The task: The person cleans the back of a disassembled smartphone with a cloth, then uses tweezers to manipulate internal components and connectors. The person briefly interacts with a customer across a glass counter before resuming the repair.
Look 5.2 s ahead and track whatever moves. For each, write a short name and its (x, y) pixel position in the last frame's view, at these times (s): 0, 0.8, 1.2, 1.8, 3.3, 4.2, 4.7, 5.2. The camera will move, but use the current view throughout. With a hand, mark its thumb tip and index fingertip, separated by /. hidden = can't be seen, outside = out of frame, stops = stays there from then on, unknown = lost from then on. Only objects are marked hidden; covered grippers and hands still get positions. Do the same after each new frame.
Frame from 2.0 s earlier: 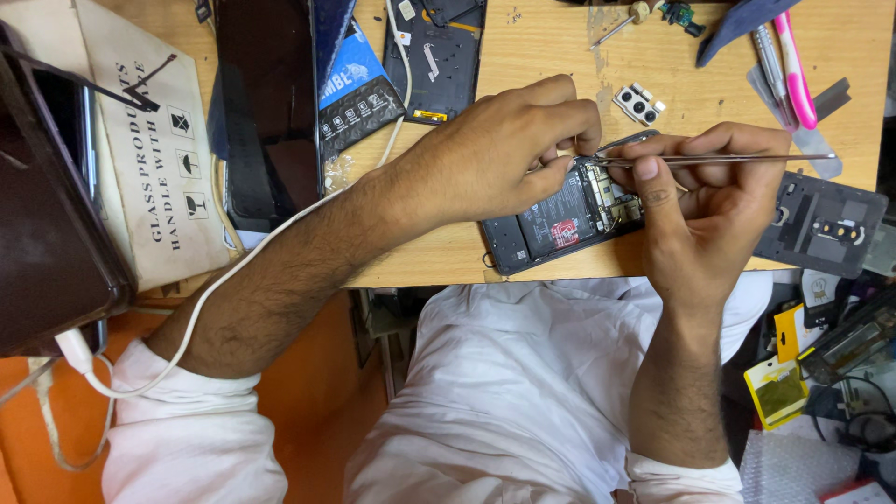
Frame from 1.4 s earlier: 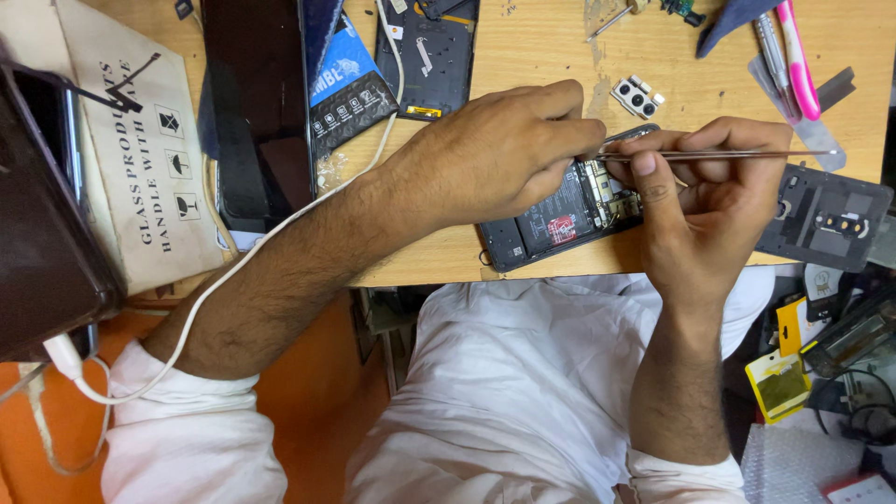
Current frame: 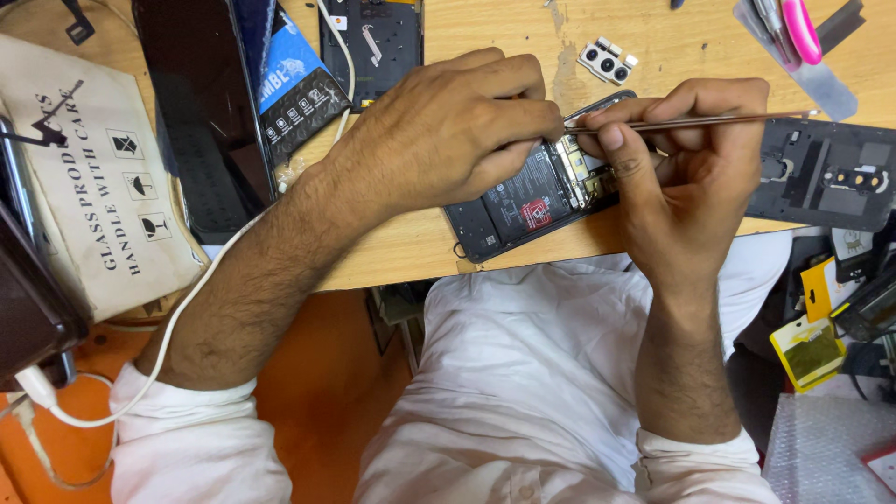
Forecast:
left hand: (526, 143)/(544, 129) (525, 148)/(549, 131) (526, 147)/(548, 132) (529, 149)/(538, 137) (525, 150)/(534, 135) (525, 152)/(543, 138) (525, 153)/(542, 135) (516, 160)/(545, 140)

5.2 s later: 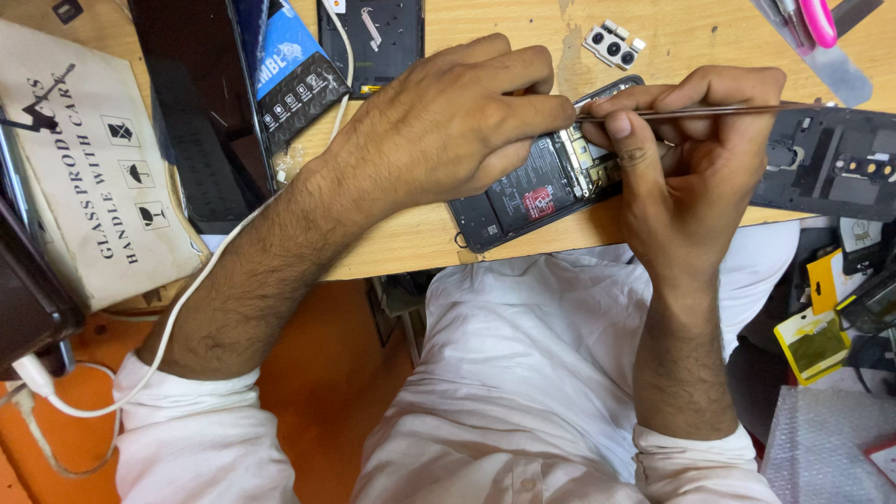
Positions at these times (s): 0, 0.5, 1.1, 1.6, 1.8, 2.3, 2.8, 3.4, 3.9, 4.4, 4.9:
left hand: (524, 142)/(554, 121) (527, 136)/(553, 118) (533, 127)/(542, 115) (534, 130)/(541, 117) (529, 130)/(536, 117) (530, 127)/(533, 114) (530, 127)/(536, 114) (527, 123)/(542, 110) stops
right hand: (622, 112)/(677, 109) (619, 111)/(675, 108) (621, 113)/(670, 113) (613, 111)/(662, 114) (609, 109)/(658, 116) (619, 111)/(668, 117) (623, 112)/(678, 118) (621, 111)/(675, 117) (619, 110)/(673, 116) (623, 106)/(675, 109) (624, 106)/(677, 108)

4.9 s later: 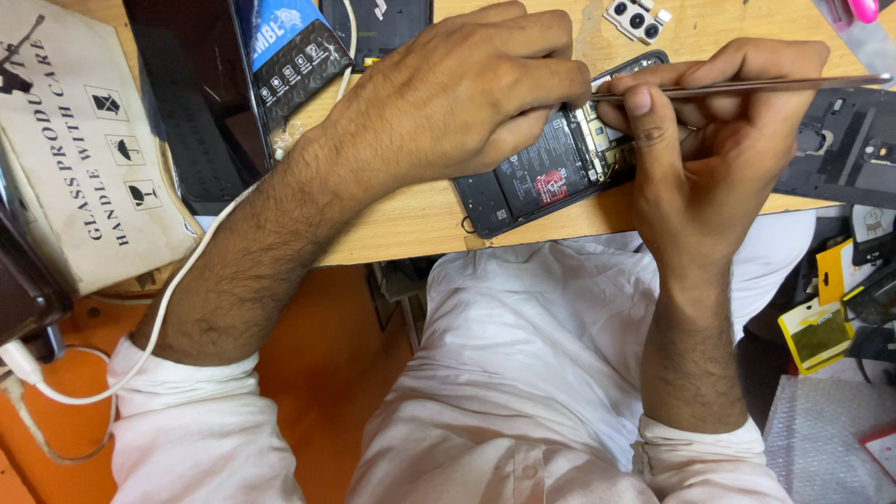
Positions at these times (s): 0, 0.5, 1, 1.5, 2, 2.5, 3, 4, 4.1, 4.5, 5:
metal tweezers: (739, 88) (737, 89) (736, 83) (732, 93) (731, 95) (731, 94) (727, 99) stops
left hand: (536, 113)/(559, 100) (536, 107)/(546, 99) (536, 107)/(546, 99) (541, 107)/(545, 99) (541, 106)/(545, 97) (538, 106)/(551, 98) (542, 102)/(554, 84) (574, 103)/(558, 92) (571, 101)/(554, 93) (569, 101)/(552, 90) (568, 110)/(556, 93)

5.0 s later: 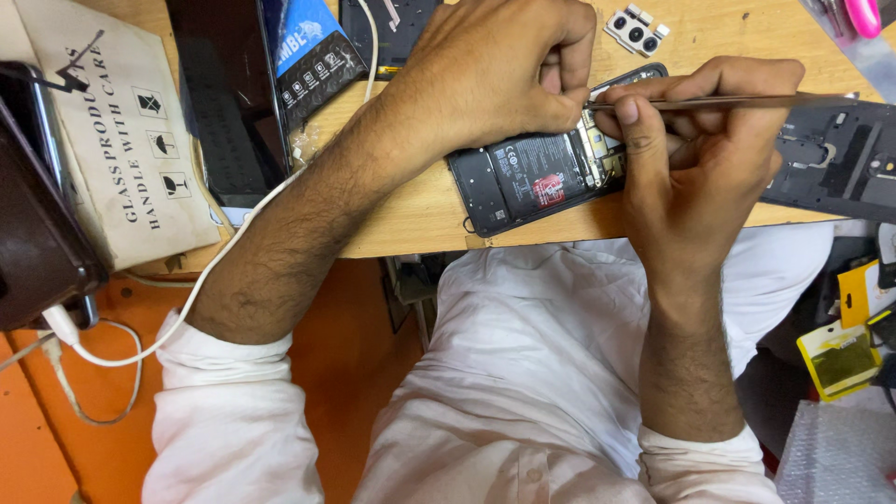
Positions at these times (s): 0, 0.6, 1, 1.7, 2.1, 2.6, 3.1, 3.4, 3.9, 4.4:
right hand: (635, 95)/(688, 102) (643, 95)/(696, 102) (642, 97)/(699, 100) (641, 91)/(698, 98) (652, 95)/(705, 100) (653, 102)/(708, 104) (656, 103)/(715, 100) (655, 102)/(718, 91) (657, 100)/(714, 102) (653, 102)/(708, 104)

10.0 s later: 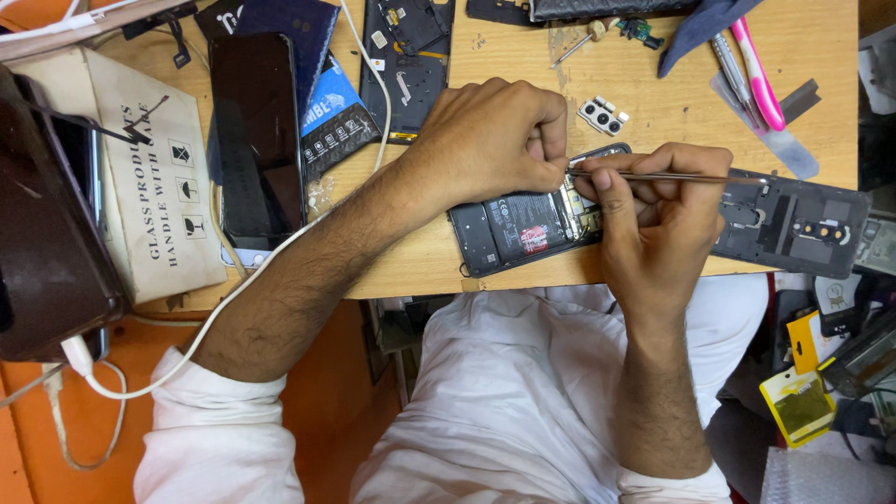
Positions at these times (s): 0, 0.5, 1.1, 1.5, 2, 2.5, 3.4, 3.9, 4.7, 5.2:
metal tweezers: (666, 176) (667, 176) (665, 175) (661, 175) (664, 178) (661, 177) (708, 260) (509, 332) (622, 257) (622, 226)
opened smartphone with exposed battery: (545, 213) (545, 213) (545, 213) (545, 213) (545, 213) (545, 213) (545, 213) (547, 237) (569, 219) (570, 193)
left hand: (551, 175)/(542, 159) (551, 176)/(540, 159) (550, 175)/(541, 161) (552, 172)/(539, 158) (545, 169)/(538, 161) (543, 165)/(536, 160) (531, 142)/(543, 121) (536, 156)/(582, 141) (530, 202)/(521, 175) (536, 225)/(556, 139)
right hand: (604, 164)/(647, 172) (604, 165)/(647, 173) (603, 164)/(643, 172) (601, 165)/(640, 173) (603, 170)/(649, 173) (605, 168)/(648, 173) (649, 257)/(658, 239) (507, 331)/(496, 283) (600, 272)/(608, 242) (595, 234)/(613, 210)

